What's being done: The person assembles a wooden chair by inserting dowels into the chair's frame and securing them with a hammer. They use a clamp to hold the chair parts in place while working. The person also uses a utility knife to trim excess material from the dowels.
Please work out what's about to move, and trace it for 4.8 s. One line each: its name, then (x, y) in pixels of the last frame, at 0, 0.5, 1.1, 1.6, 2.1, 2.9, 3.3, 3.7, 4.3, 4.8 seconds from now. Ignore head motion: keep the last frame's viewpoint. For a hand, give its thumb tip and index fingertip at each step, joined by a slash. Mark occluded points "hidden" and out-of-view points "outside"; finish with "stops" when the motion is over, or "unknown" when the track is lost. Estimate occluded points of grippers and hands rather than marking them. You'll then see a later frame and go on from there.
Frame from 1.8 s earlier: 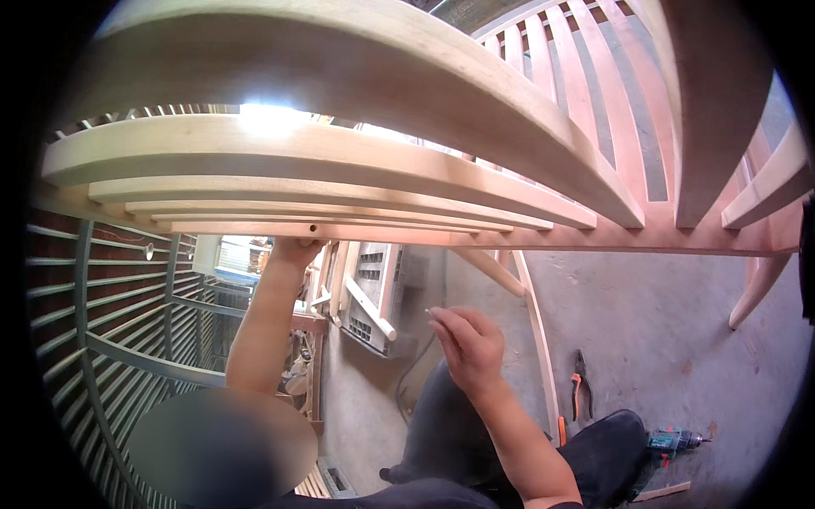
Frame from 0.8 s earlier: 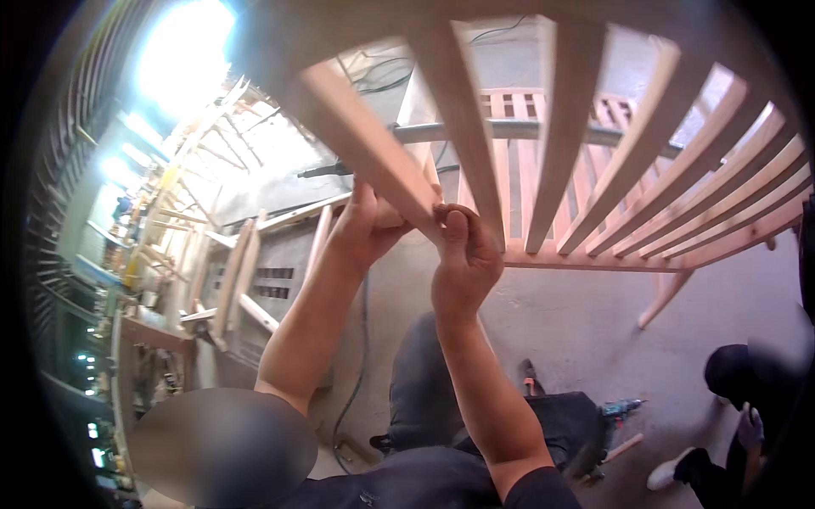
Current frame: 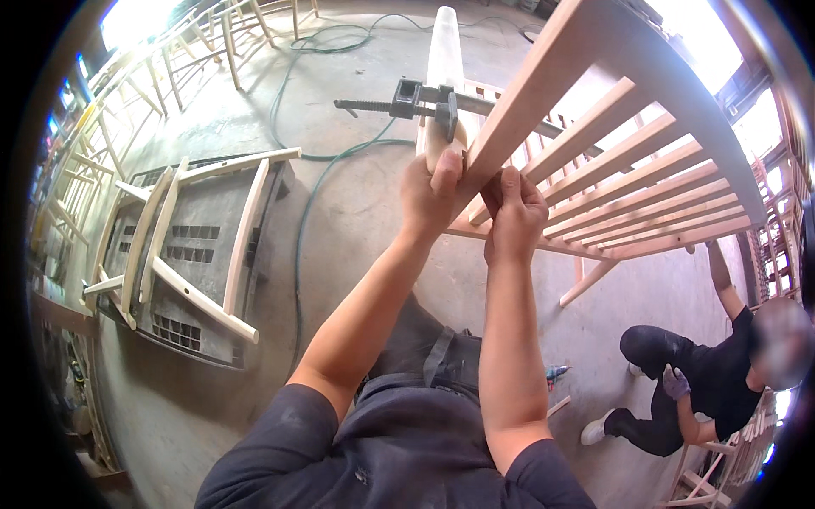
small dark metal screw: hidden hidden hidden hidden (514, 177) hidden hidden (476, 197) (445, 193) hidden
left hand: (449, 154)/(457, 168) (451, 156)/(459, 169) (446, 159)/(465, 167) (429, 142)/(471, 154) (440, 147)/(462, 151) (436, 148)/(459, 153) (443, 147)/(460, 153) (447, 157)/(463, 156) (439, 153)/(469, 156) (436, 150)/(471, 154)
right hand: (514, 169)/(498, 170) (514, 175)/(494, 168) (509, 176)/(493, 170) (505, 174)/(492, 168) (507, 174)/(496, 165) (502, 172)/(492, 167) (515, 178)/(503, 165) (481, 215)/(486, 203) (448, 201)/(447, 194) (458, 193)/(445, 193)

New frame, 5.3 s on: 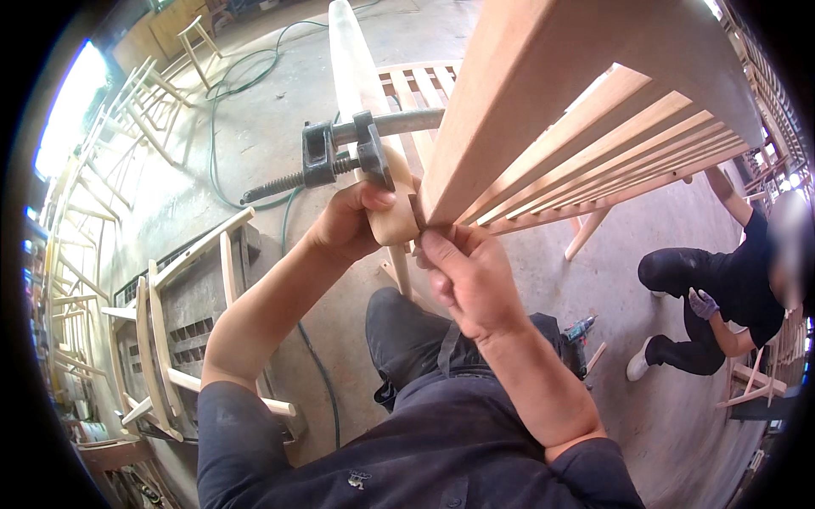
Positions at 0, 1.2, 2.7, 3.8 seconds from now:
small dark metal screw: hidden (414, 244) (409, 238) (559, 390)
left hand: (386, 194)/(421, 181) (383, 198)/(425, 179) (369, 196)/(418, 174) (354, 161)/(388, 144)
right hand: (432, 230)/(427, 247) (429, 241)/(412, 240) (428, 238)/(408, 246) (559, 391)/(554, 391)

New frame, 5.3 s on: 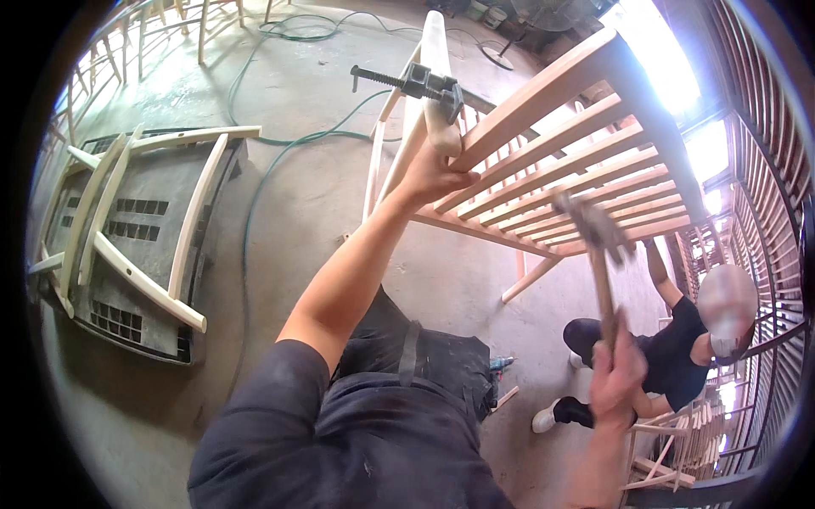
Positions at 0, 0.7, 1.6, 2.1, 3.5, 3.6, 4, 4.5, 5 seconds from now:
claw hammer with wooden handle: (601, 277) (498, 113) (540, 280) (546, 325) (437, 430) stops
clear plastic bag: (453, 501) (453, 501) (453, 501) (453, 501) (453, 501) (453, 501) (453, 501) (428, 500) (415, 497)
left hand: (469, 173)/(467, 155) (429, 157)/(442, 140) (428, 152)/(450, 149) (411, 150)/(430, 157) (373, 172)/(354, 162) (390, 146)/(369, 126) (366, 99)/(378, 97) (385, 105)/(386, 106) (389, 108)/(389, 103)
right hand: (595, 345)/(616, 311) (623, 188)/(560, 120) (611, 215)/(573, 161) (575, 375)/(583, 368) (437, 456)/(442, 455) (431, 466)/(434, 464) (420, 498)/(418, 499) (400, 505)/(400, 504) (415, 507)/(413, 508)

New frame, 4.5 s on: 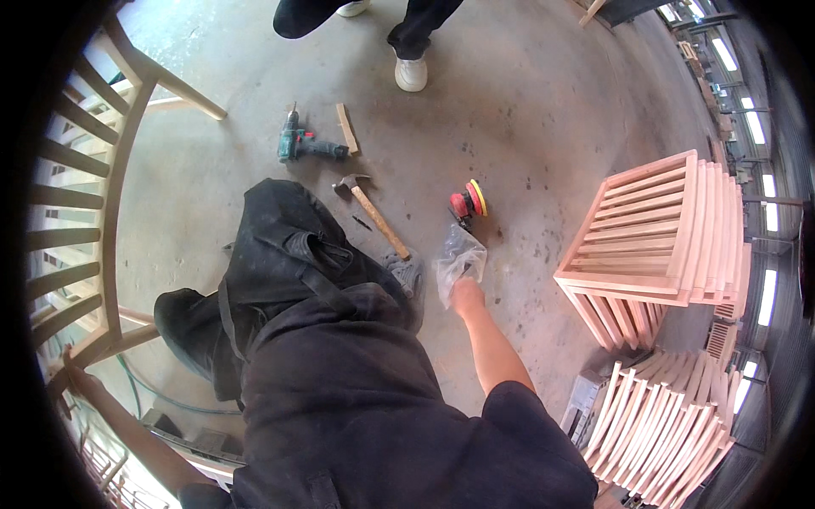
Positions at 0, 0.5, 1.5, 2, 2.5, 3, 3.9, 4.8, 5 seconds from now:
left hand: (65, 357)/(66, 346) (65, 352)/(63, 347) (73, 348)/(74, 348) (69, 368)/(67, 363) unknown
right hand: (458, 288)/(458, 284) (470, 266)/(472, 266) (454, 211)/(460, 194) (441, 142)/(453, 129) (451, 101)/(459, 94) (405, 89)/(404, 88) (395, 167)/(400, 127) (393, 168)/(396, 138) (396, 155)/(402, 137)

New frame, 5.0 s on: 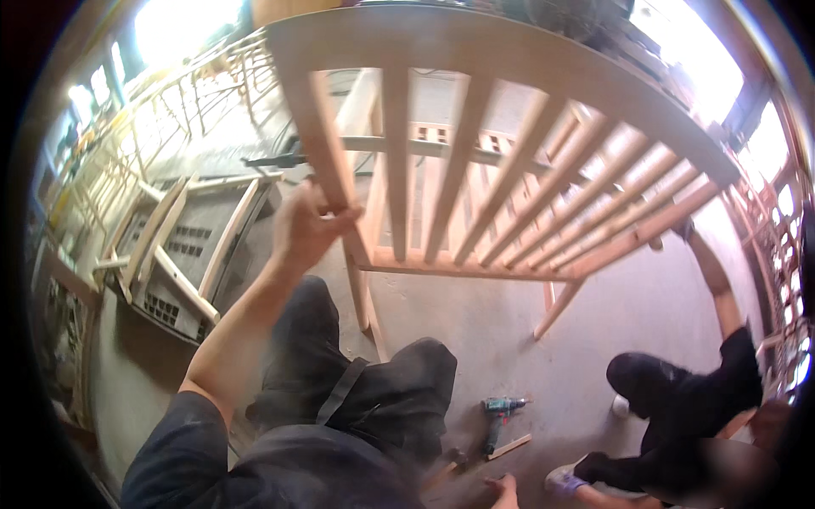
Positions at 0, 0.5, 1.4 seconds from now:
left hand: (360, 215)/(345, 205) (359, 222)/(317, 178) (332, 185)/(345, 167)
right hand: (483, 478)/(500, 479) (407, 311)/(417, 288) (366, 194)/(355, 169)

